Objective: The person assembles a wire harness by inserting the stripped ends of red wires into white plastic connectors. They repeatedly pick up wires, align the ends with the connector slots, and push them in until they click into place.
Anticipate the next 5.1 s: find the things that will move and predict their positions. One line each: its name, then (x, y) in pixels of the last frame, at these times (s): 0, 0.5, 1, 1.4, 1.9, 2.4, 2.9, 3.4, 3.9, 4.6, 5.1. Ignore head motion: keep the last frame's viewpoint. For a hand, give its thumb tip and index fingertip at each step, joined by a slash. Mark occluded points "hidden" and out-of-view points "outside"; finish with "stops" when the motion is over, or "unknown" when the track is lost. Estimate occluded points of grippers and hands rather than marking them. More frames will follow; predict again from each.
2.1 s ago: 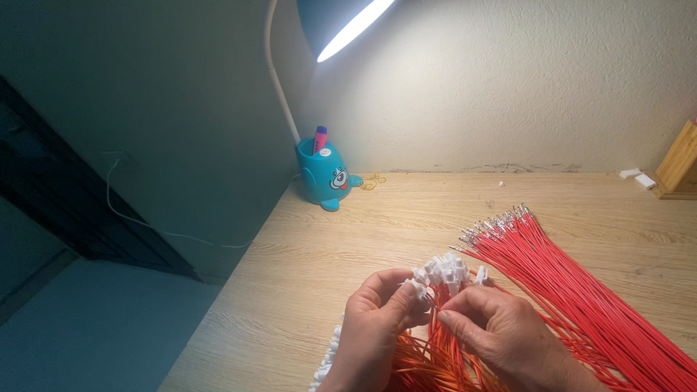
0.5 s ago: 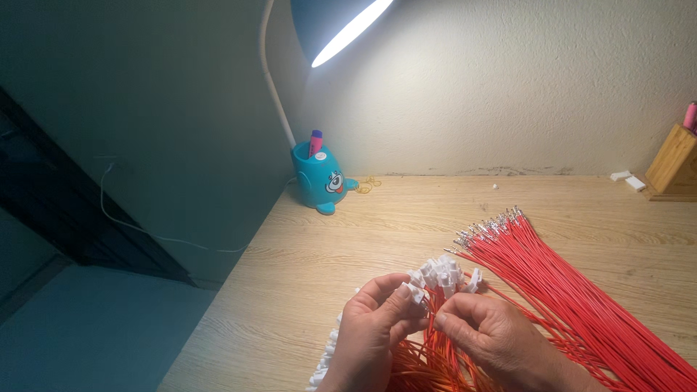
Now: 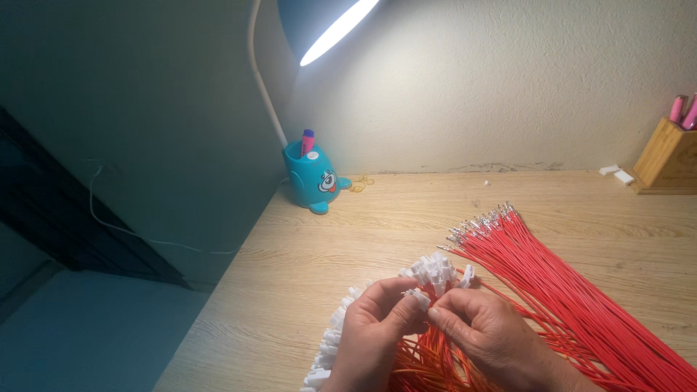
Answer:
white plastic connector with wires: (419, 298) (412, 294) (423, 294) (413, 278) hidden hidden hidden hidden hidden hidden hidden
white plastic connector with wires: hidden hidden hidden hidden hidden (415, 294) (408, 289) (409, 292) (409, 294) (387, 297) (381, 297)
left hand: (420, 300)/(419, 287) (410, 294)/(408, 283) (426, 296)/(421, 283) (385, 275)/(412, 252) (382, 292)/(373, 294) (409, 290)/(412, 287) (411, 289)/(412, 280) (411, 291)/(414, 283) (407, 293)/(408, 284) (390, 296)/(387, 287) (385, 296)/(382, 286)
right hand: (430, 311)/(434, 332) (430, 311)/(437, 325) (436, 305)/(437, 315) (434, 309)/(418, 283) (443, 326)/(424, 299) (478, 265)/(460, 248) (473, 260)/(484, 255) (477, 265)/(493, 265) (464, 270)/(489, 264) (475, 285)/(481, 279) (494, 271)/(507, 276)

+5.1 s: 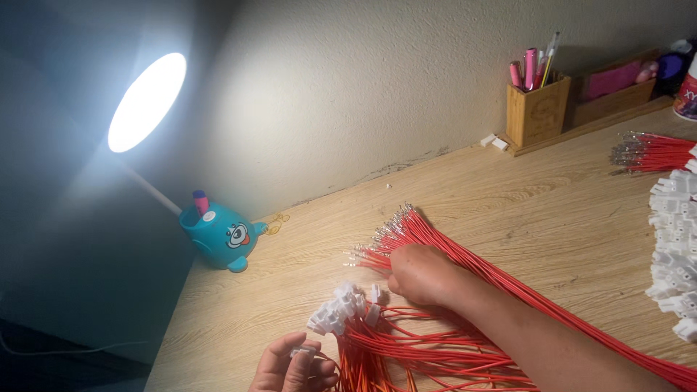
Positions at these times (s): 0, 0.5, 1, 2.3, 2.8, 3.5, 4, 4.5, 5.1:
white plastic connector with wires: (304, 353) (303, 354) (317, 352) (317, 359) (312, 361) (314, 359) (314, 359) (325, 354) (324, 355)
small bunch of red wires: (377, 260) (369, 285) (383, 251) (345, 339) (347, 337) (353, 335) (346, 338) (346, 340) (347, 344)
left hand: (306, 351)/(304, 339) (306, 359)/(302, 341) (317, 355)/(315, 342) (321, 361)/(321, 356) (317, 359)/(319, 364) (302, 349)/(308, 349) (302, 349)/(308, 351) (312, 350)/(316, 346) (314, 351)/(318, 347)
right hand: (405, 284)/(417, 285) (374, 323)/(391, 317) (375, 269)/(388, 275) (339, 365)/(333, 371) (346, 360)/(367, 366) (354, 356)/(370, 363) (344, 361)/(345, 369) (337, 368)/(337, 372) (338, 364)/(351, 371)

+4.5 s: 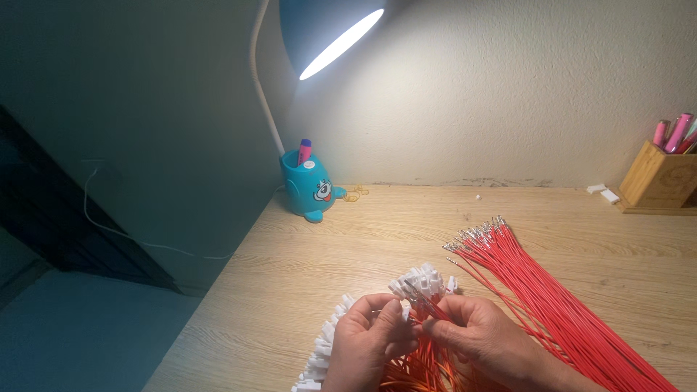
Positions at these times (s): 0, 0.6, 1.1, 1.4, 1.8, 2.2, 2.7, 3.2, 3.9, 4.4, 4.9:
small bunch of red wires: (431, 307) (433, 311) (439, 315) stops
left hand: (397, 304)/(396, 304) (398, 305)/(399, 304) (402, 308)/(403, 306) (402, 304)/(405, 308) (404, 306)/(406, 304) (407, 307)/(409, 305) (404, 307)/(406, 306) (405, 307)/(406, 306) (409, 313)/(407, 310) (406, 310)/(406, 308) (400, 303)/(404, 302)
right hand: (418, 328)/(414, 331) (419, 324)/(429, 335) (418, 325)/(409, 326) (423, 324)/(420, 331) (421, 321)/(411, 318) (424, 325)/(433, 338) (429, 324)/(433, 335) (427, 323)/(416, 325) (428, 328)/(442, 338) (430, 335)/(437, 340) (436, 326)/(425, 325)

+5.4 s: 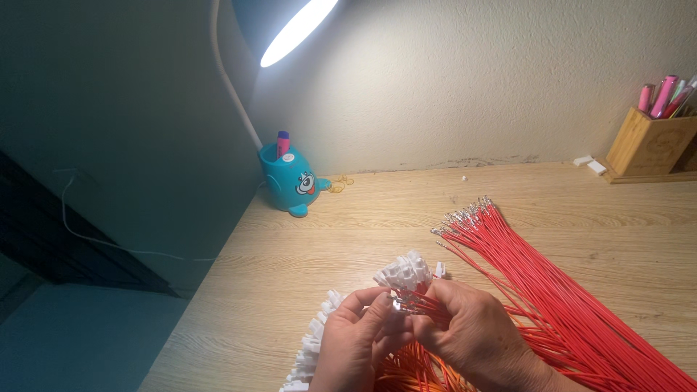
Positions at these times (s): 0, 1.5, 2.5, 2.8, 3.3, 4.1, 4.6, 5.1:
right hand: (413, 320)/(407, 310) (420, 323)/(427, 324) (417, 322)/(418, 321) (410, 322)/(415, 322) (426, 323)/(419, 323) (422, 325)/(430, 323) (423, 320)/(408, 304) (411, 319)/(414, 315)

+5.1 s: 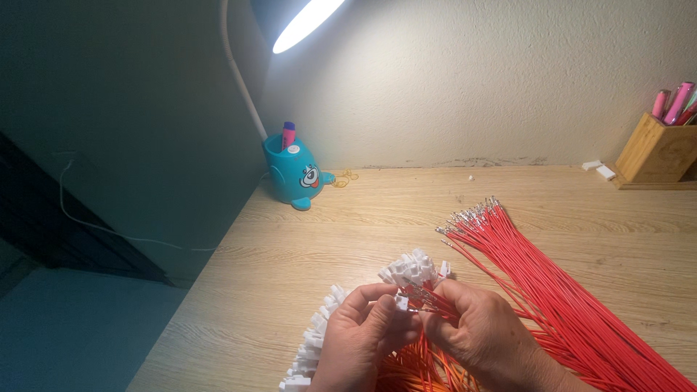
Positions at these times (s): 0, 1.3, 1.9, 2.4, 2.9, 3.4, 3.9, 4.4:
right hand: (416, 317)/(418, 313) (426, 323)/(436, 326) (412, 322)/(421, 315) (411, 324)/(425, 316) (414, 322)/(423, 316) (416, 323)/(421, 310) (424, 323)/(425, 317) (420, 322)/(437, 325)

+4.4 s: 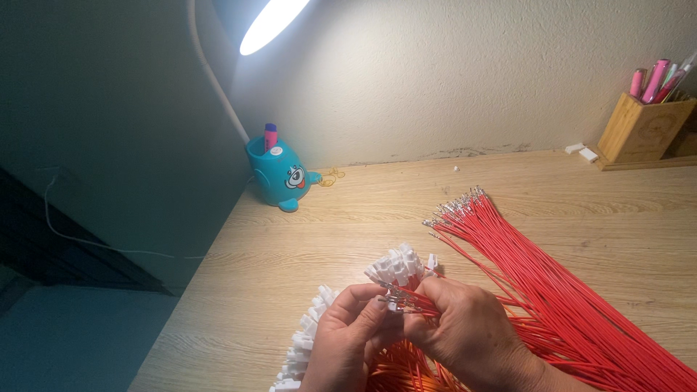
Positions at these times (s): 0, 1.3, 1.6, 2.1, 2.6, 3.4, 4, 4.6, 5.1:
small bunch of red wires: (419, 305) (440, 272) (417, 304) (409, 311) (410, 306) (425, 285) (420, 297) (426, 304) (427, 304)
white plastic connector with wires: hidden hidden hidden (343, 302) (338, 303) (375, 292) (379, 291) (381, 291) (387, 293)
left hand: (384, 301)/(383, 296) (395, 292)/(398, 288) (413, 274)/(403, 273) (339, 284)/(327, 308) (338, 309)/(329, 311) (372, 286)/(381, 278) (374, 282)/(381, 281) (376, 280)/(383, 281) (380, 285)/(387, 281)
right hand: (408, 317)/(425, 319) (422, 278)/(407, 278) (403, 318)/(383, 308) (402, 321)/(396, 325) (402, 316)/(403, 326) (405, 300)/(392, 307) (403, 311)/(391, 310) (410, 311)/(423, 320) (408, 309)/(425, 320)

